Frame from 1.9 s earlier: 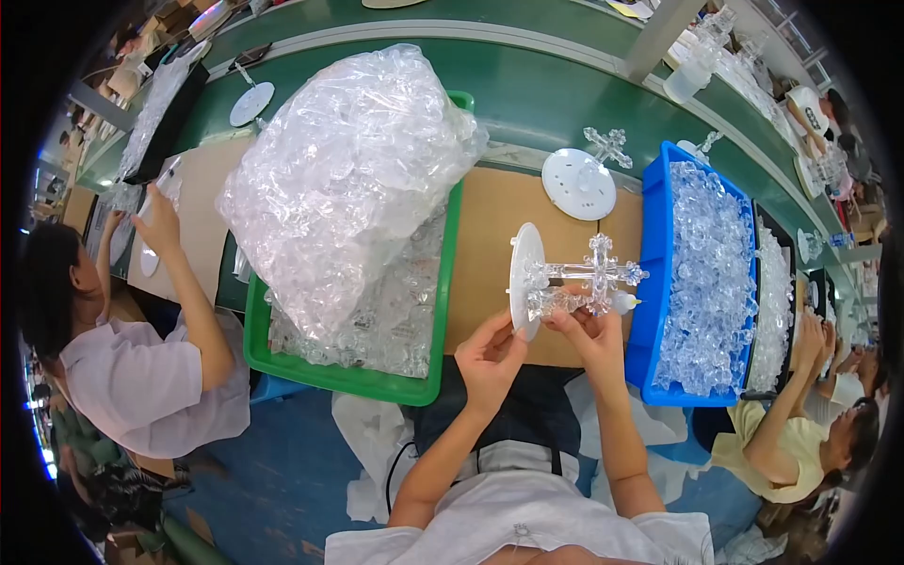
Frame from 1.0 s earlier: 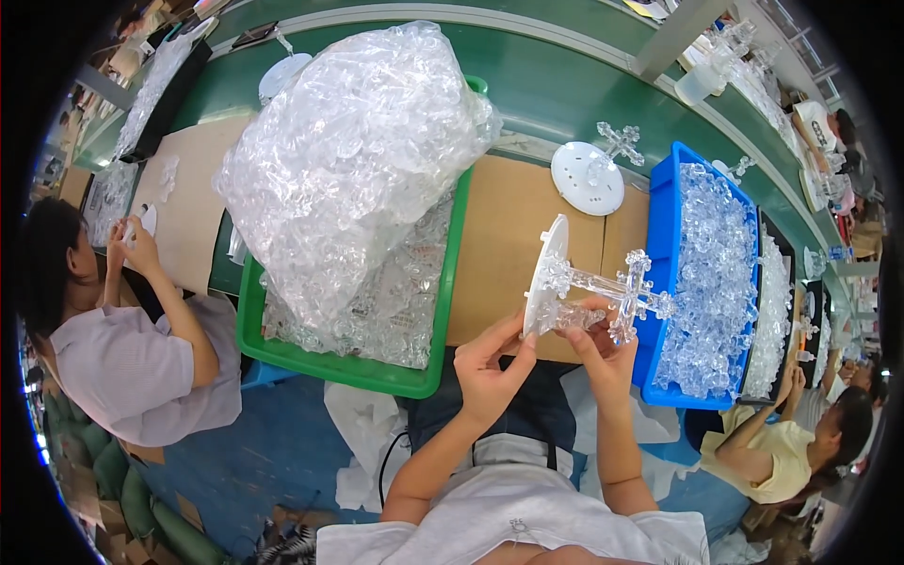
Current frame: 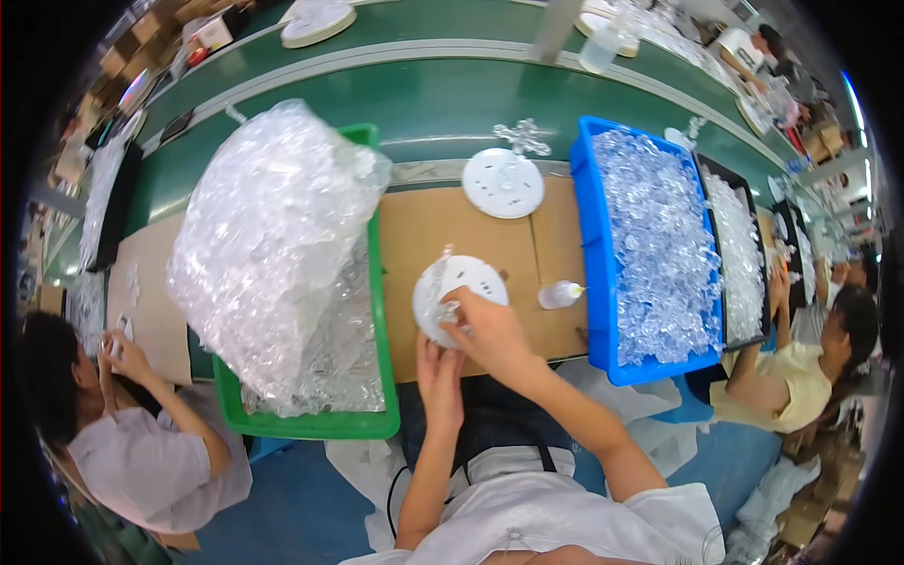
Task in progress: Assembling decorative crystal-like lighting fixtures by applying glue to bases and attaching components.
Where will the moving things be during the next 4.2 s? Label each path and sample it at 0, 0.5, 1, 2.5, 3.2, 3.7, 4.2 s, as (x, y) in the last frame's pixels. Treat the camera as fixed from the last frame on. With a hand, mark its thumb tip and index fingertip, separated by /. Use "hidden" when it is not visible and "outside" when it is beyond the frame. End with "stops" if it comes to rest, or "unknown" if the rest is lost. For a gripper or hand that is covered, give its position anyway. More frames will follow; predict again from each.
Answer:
small glue bottle with yellow nozzle: (559, 294) (559, 294) (559, 294) (559, 294) (565, 295) (520, 375) (514, 372)
small clear crystal ornament: hidden hidden (581, 345) (486, 319) (475, 320) stops
left hand: (452, 347)/(431, 320) (445, 383)/(438, 358) (556, 387)/(543, 342) (472, 353)/(432, 321) (472, 353)/(463, 330) (468, 344)/(458, 320) (469, 345)/(459, 321)
right hand: (446, 325)/(451, 305) (650, 297)/(655, 275) (602, 332)/(598, 317) (491, 328)/(486, 313) (547, 307)/(582, 289) (511, 390)/(521, 364) (507, 385)/(518, 366)

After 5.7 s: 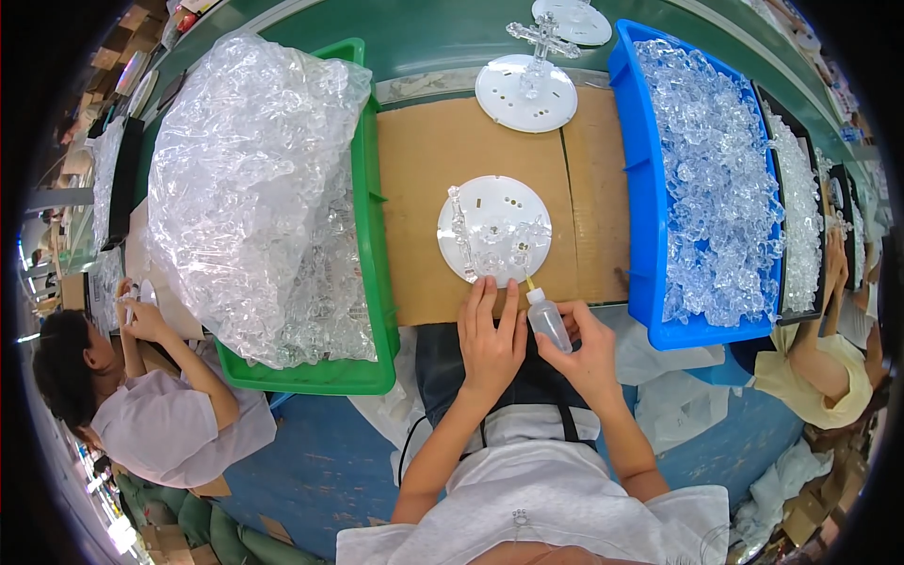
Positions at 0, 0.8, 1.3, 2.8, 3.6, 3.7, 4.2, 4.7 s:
white round base with clear cross: (494, 232) (493, 233) (499, 234) (499, 234) (551, 205) (585, 98) outside outside
white round base with clear cross: (572, 20) (572, 20) (572, 20) (572, 20) (572, 20) (572, 20) (742, 89) (767, 28)
small glue bottle with yellow nozzle: (548, 322) (575, 340) (540, 326) (592, 239) stops
left hand: (520, 315)/(512, 283) (517, 291)/(512, 256) (492, 272)/(478, 239) (485, 271)/(474, 244) (440, 169)/(434, 160) (417, 95)/(407, 90) (399, 0)/outside outside
right hand: (540, 336)/(554, 313) (563, 355)/(578, 321) (532, 340)/(544, 314) (565, 251)/(603, 230) (750, 300)/(767, 269) (795, 171)/(804, 154) (753, 78)/(774, 66) unknown

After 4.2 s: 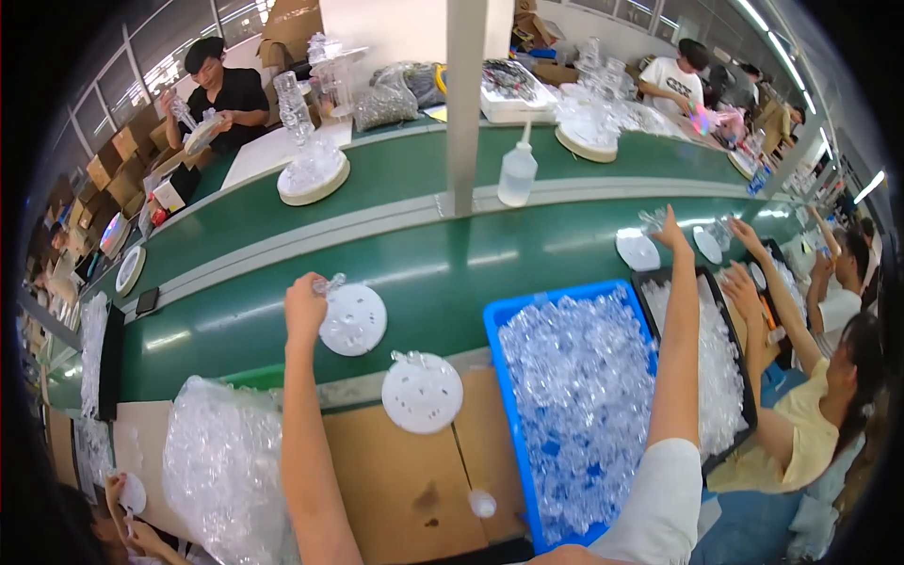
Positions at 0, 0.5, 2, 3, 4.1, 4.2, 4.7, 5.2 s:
white round base with clear cross: (352, 318) (547, 424) stops
white round base with clear cross: (637, 250) (642, 192) (363, 530) (388, 472) (395, 520) (397, 521) (395, 480) (391, 481)
clear crystal figurine: hidden hidden outside (410, 493) (412, 543) (413, 548) (381, 501) (375, 506)
left hand: (318, 288)/(320, 282) (337, 299)/(332, 275) outside/(334, 553) (376, 477)/(346, 459) (421, 550)/(399, 532) (423, 552)/(401, 534) (414, 553)/(381, 526) (429, 559)/(429, 546)
right hand: (646, 231)/(664, 201) (671, 174)/(676, 171) outside (416, 487)/(416, 469) (428, 541)/(434, 515) (429, 544)/(435, 518) (393, 501)/(391, 487) (551, 392)/(571, 387)

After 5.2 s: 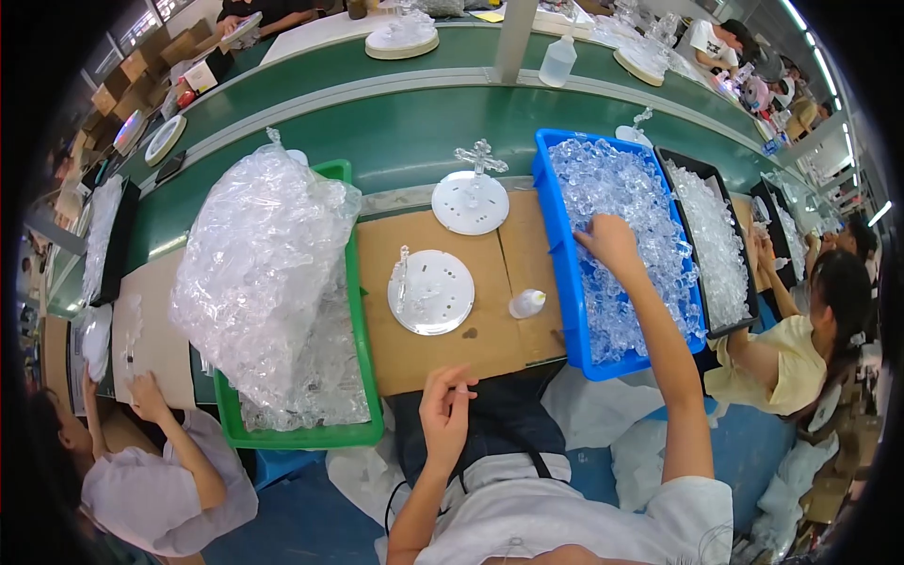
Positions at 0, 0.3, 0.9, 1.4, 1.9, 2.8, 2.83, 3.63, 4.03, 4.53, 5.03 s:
small glue bottle with yellow nozzle: (527, 304) (527, 304) (527, 304) (527, 304) (527, 297) (487, 345) (486, 346) (504, 353) (506, 356) (498, 352) (494, 357)
clear crystal figurine: (418, 305) (418, 305) (418, 305) (418, 310) (414, 310) (414, 310) (414, 310) (421, 312) (434, 317) stops
small clear crystal ornament: hidden (579, 260) (465, 295) (452, 306) (448, 307) (448, 307) (448, 307) (452, 303) (464, 299) stops
left hand: (462, 384)/(463, 367) (468, 378)/(471, 362) (428, 360)/(398, 339) (429, 342)/(404, 321) (450, 330)/(433, 307) (446, 330)/(431, 309) (446, 330)/(431, 309) (434, 355)/(420, 330) (469, 360)/(459, 335) (467, 363)/(459, 337) (450, 325)/(433, 303)
right hand: (582, 230)/(598, 230) (597, 260)/(597, 246) (461, 301)/(461, 287) (463, 305)/(466, 290) (511, 312)/(544, 290) (488, 362)/(492, 334) (488, 361)/(492, 334) (503, 375)/(510, 345) (505, 377)/(511, 347) (498, 371)/(505, 342) (496, 379)/(500, 348)

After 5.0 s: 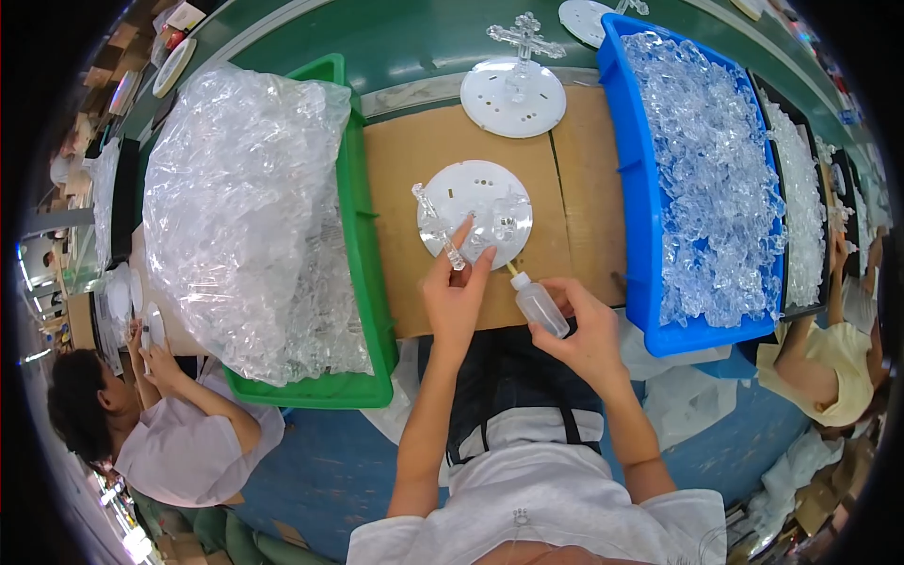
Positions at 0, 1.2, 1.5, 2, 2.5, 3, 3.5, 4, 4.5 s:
white round base with clear cross: (475, 216) (476, 217) (476, 217) (475, 218) (451, 180) (430, 29) (477, 10) stops
white round base with clear cross: (589, 21) (589, 21) (589, 21) (589, 21) (589, 21) (715, 66) outside (456, 220) (395, 281)
small glue bottle with yellow nozzle: (540, 307) (536, 304) (557, 295) (590, 246) stops
right hand: (539, 325)/(548, 287) (537, 321)/(541, 286) (556, 314)/(565, 274) (568, 254)/(599, 234) (691, 327)/(703, 281) (739, 68)/(754, 65) unknown

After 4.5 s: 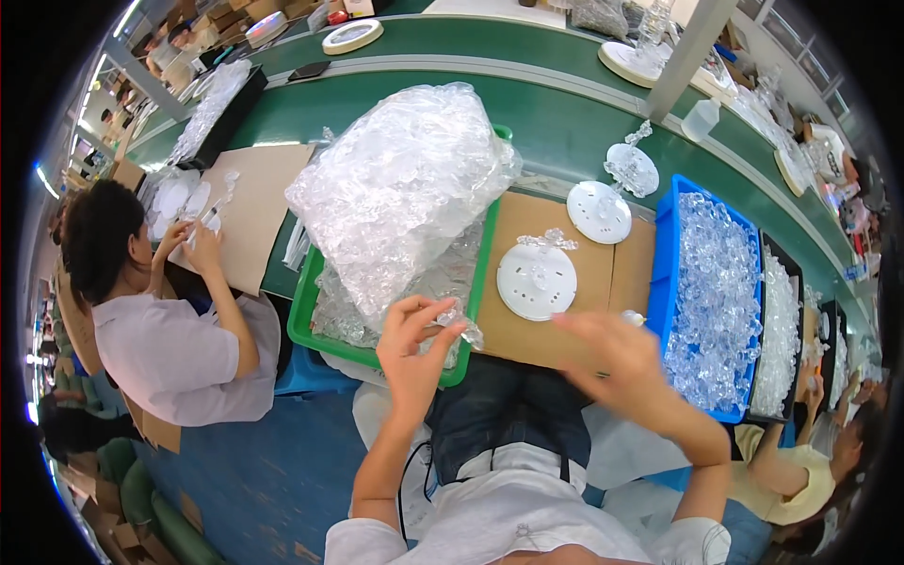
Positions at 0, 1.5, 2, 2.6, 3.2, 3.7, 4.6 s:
white round base with clear cross: (537, 280) (550, 299) (552, 299) (536, 290) stops
clear crystal figurine: (458, 323) (576, 319) (574, 322) (521, 298) stops
small clear crystal ornament: hidden hidden hidden hidden (661, 317) (557, 314) (541, 313)
left hand: (455, 320)/(447, 301) (549, 342)/(540, 308) (549, 344)/(542, 312) (499, 365)/(504, 352) (572, 363)/(578, 344) (519, 344)/(520, 326) (530, 331)/(528, 303)
right hand: (571, 359)/(565, 315) (569, 332)/(581, 308) (560, 332)/(577, 307) (642, 291)/(648, 273) (655, 332)/(675, 299) (559, 326)/(561, 308) (608, 355)/(641, 340)

